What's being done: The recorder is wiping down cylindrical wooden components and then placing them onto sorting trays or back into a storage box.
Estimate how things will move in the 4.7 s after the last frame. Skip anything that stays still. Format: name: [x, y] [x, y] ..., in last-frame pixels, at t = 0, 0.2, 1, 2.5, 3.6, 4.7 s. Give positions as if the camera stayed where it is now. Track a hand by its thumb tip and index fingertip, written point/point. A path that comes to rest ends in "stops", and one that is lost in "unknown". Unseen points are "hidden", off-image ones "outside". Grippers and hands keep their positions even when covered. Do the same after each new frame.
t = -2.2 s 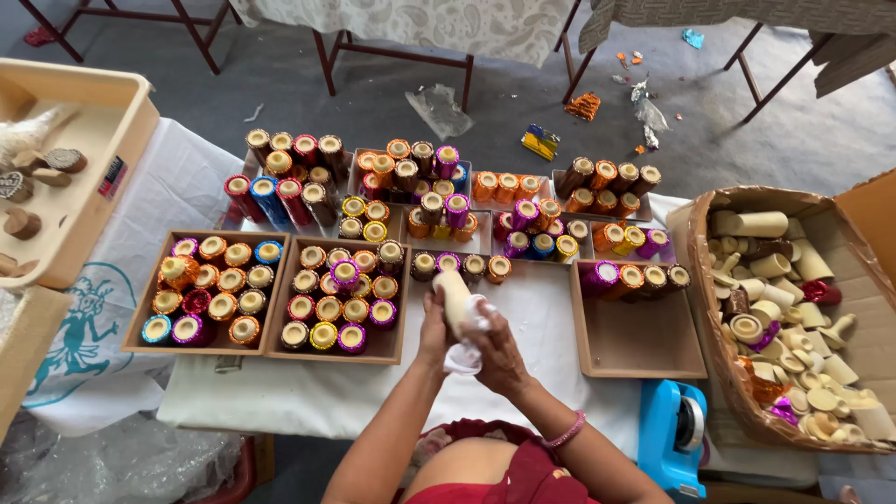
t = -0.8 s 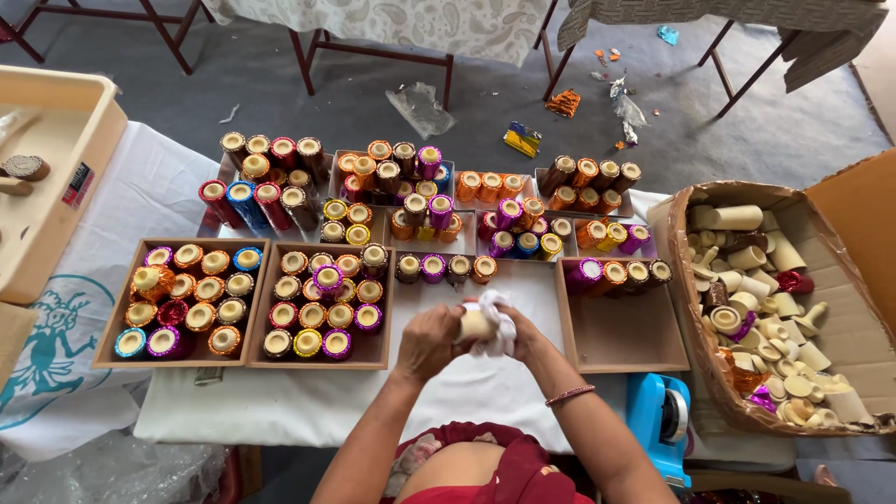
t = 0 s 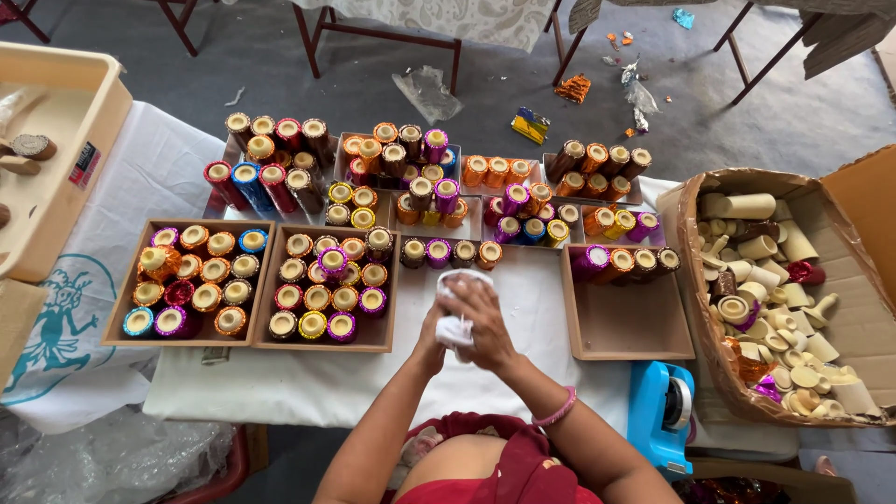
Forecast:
plain wooden cylinder: [456, 316] [469, 337] [470, 319] [450, 330] [460, 320] [452, 316]
white wiping cloth: [458, 315] [475, 292] [490, 289] [450, 314] [458, 299] [454, 313]
left hand: [440, 297]/[459, 293] [464, 308]/[477, 304] [461, 295]/[468, 287] [444, 301]/[461, 294] [452, 291]/[464, 293] [436, 282]/[455, 274]
right hand: [442, 326]/[438, 297] [468, 290]/[470, 279] [482, 286]/[483, 262] [441, 319]/[435, 291] [464, 297]/[455, 274] [451, 312]/[451, 275]

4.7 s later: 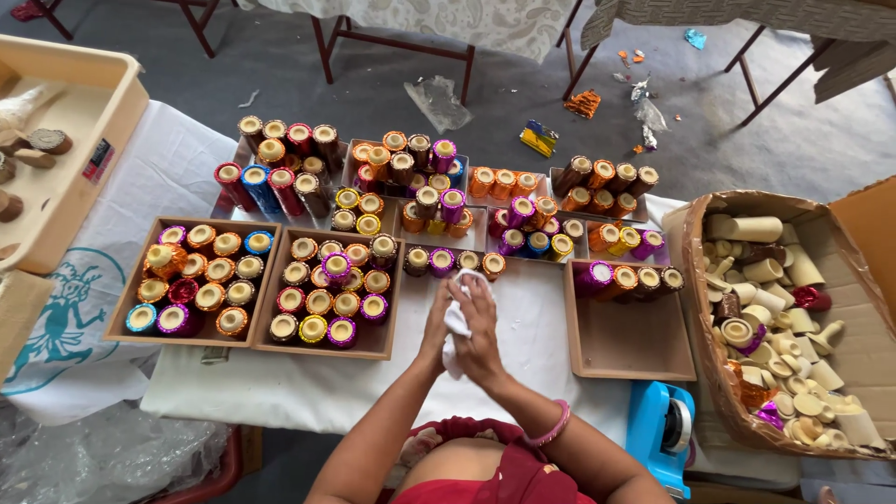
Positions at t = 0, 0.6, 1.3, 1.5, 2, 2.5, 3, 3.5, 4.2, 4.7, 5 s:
plain wooden cylinder: [455, 322] [451, 299] [463, 300] [465, 302] [444, 329] [465, 323] [481, 319] [457, 322] [469, 336] [453, 319] [473, 333]
white wiping cloth: [458, 319] [440, 329] [485, 333] [490, 318] [462, 305] [498, 287] [489, 287] [465, 309] [487, 291] [498, 285] [478, 288]
left hand: [441, 287]/[460, 280] [436, 301]/[458, 301] [469, 306]/[447, 269] [467, 324]/[462, 306] [438, 305]/[442, 309] [474, 331]/[463, 314] [489, 349]/[469, 304] [444, 302]/[464, 295] [467, 317]/[475, 304] [440, 299]/[465, 313] [466, 311]/[478, 303]
right hand: [454, 318]/[457, 281] [433, 357]/[425, 332] [488, 306]/[479, 289] [499, 290]/[483, 289] [452, 321]/[457, 290] [481, 275]/[488, 276] [472, 285]/[484, 278] [449, 322]/[465, 286] [475, 282]/[483, 277] [499, 273]/[502, 266] [466, 278]/[473, 266]

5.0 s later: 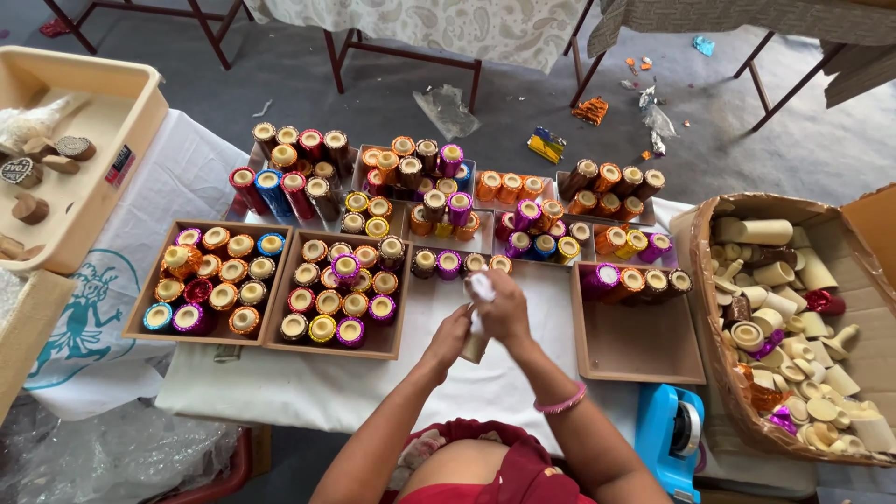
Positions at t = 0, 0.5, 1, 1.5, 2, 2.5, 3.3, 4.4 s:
plain wooden cylinder: [476, 336] [439, 298] [480, 311] [462, 326] [437, 290] [469, 304] [455, 335] [460, 339]
white wiping cloth: [480, 290] [460, 343] [500, 292] [471, 319] [448, 333] [497, 317] [467, 318] [483, 321]
left hand: [469, 313]/[480, 306] [433, 290]/[422, 277] [493, 341]/[483, 312] [485, 339]/[464, 301] [412, 277]/[447, 284] [466, 306]/[442, 291] [443, 317]/[453, 311] [449, 301]/[455, 313]
right hand: [468, 280]/[475, 268] [444, 326]/[443, 319] [486, 296]/[491, 277] [452, 311]/[445, 296] [437, 367]/[428, 329] [499, 303]/[509, 285] [455, 355]/[440, 328] [472, 333]/[456, 298]

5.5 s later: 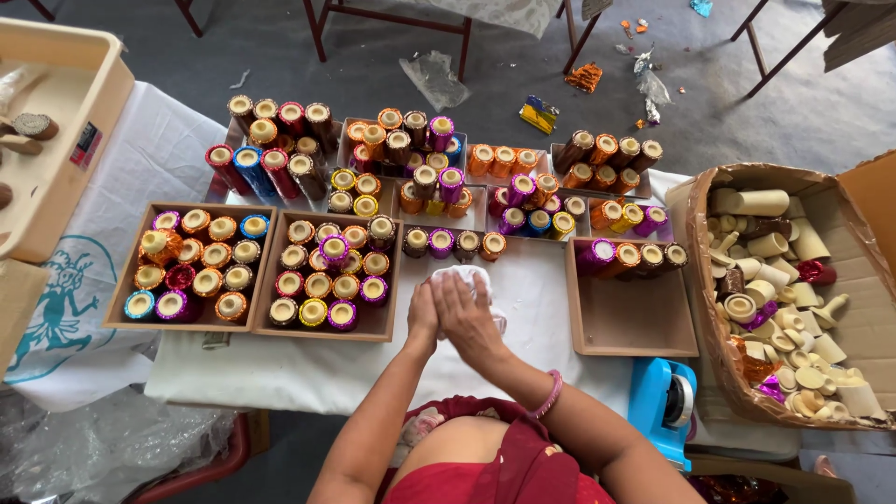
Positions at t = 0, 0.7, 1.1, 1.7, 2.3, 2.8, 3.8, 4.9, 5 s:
plain wooden cylinder: [445, 311] [463, 305] [461, 303] [457, 304] [470, 297] [484, 296] [488, 322] [479, 315] [474, 306]
white wiping cloth: [468, 294] [495, 341] [482, 344] [474, 317] [495, 320] [512, 289] [510, 300] [510, 283] [505, 285]
left hand: [426, 281]/[440, 285] [451, 277]/[449, 284] [457, 277]/[450, 283] [453, 281]/[445, 291] [470, 286]/[455, 281] [494, 306]/[471, 301] [485, 310]/[495, 312] [478, 296]/[485, 303] [465, 288]/[480, 293]
right hand: [456, 313]/[439, 276] [471, 338]/[469, 302] [456, 312]/[456, 268] [476, 317]/[465, 281] [491, 284]/[481, 287] [513, 259]/[513, 263] [515, 263]/[515, 264] [525, 256]/[516, 256] [525, 260]/[524, 257]

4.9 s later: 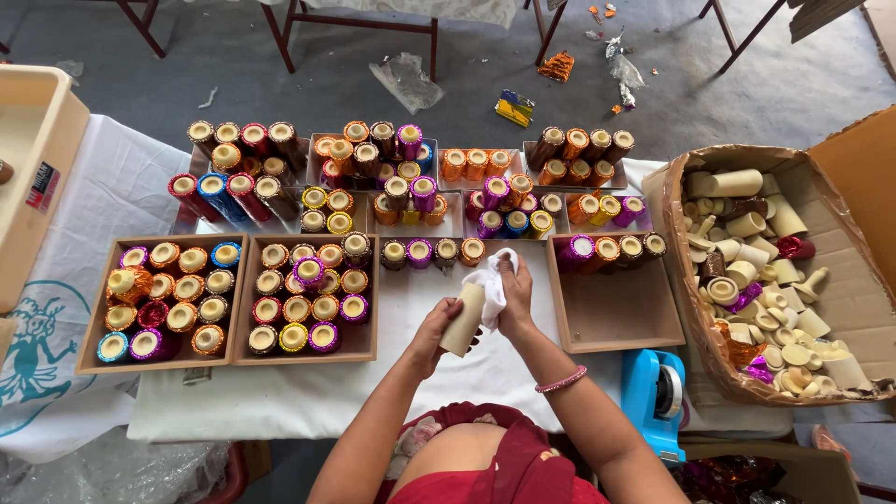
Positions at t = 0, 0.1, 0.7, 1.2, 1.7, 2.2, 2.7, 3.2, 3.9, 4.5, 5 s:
plain wooden cylinder: [462, 319] [457, 311] [459, 321] [460, 327] [476, 330] [451, 328] [448, 301] [457, 324] [475, 324] [495, 336] [497, 341]
white wiping cloth: [491, 284] [486, 287] [465, 307] [454, 295] [480, 270] [448, 315] [430, 329] [476, 289] [502, 321] [524, 329] [531, 322]
left hand: [459, 301]/[467, 307] [446, 294]/[462, 297] [460, 304]/[473, 298] [459, 307]/[470, 306] [470, 312]/[478, 310] [454, 314]/[464, 309] [427, 301]/[448, 300] [448, 304]/[460, 306] [464, 301]/[473, 303] [485, 318]/[500, 312] [489, 318]/[500, 317]
right hand: [503, 257]/[495, 257] [504, 260]/[503, 257] [457, 288]/[464, 279] [459, 303]/[467, 290] [471, 274]/[482, 265] [433, 331]/[446, 307] [429, 342]/[428, 314] [466, 299]/[477, 280] [490, 339]/[503, 316] [515, 354]/[523, 334] [523, 335]/[531, 313]

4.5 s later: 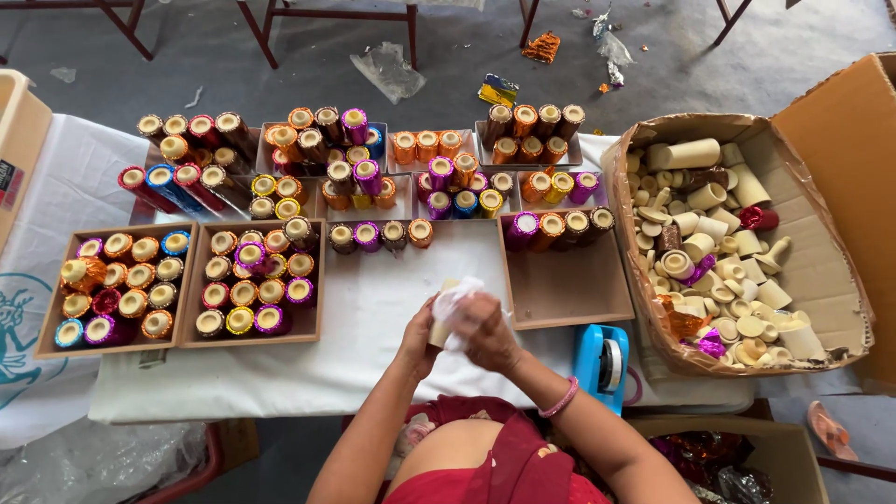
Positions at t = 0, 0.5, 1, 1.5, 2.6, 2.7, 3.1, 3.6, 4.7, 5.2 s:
plain wooden cylinder: [444, 318] [445, 322] [436, 317] [434, 323] [424, 312] [420, 303] [418, 307] [424, 311] [412, 273] [404, 293]
white wiping cloth: [458, 307] [465, 300] [471, 284] [451, 284] [435, 263] [441, 260] [423, 273] [442, 252] [451, 259] [395, 276]
left hand: [432, 300]/[450, 294] [434, 299]/[449, 299] [429, 296]/[443, 298] [426, 296]/[445, 303] [418, 289]/[432, 291] [411, 284]/[426, 283] [407, 276]/[431, 287] [413, 287]/[436, 291] [418, 285]/[377, 265] [421, 309]/[412, 292]
right hand: [451, 332]/[454, 311] [459, 313]/[463, 291] [455, 290]/[464, 270] [442, 276]/[451, 268] [426, 279]/[433, 263] [433, 274]/[442, 259] [417, 293]/[421, 269] [442, 269]/[444, 253] [445, 266]/[452, 251] [401, 291]/[402, 266]

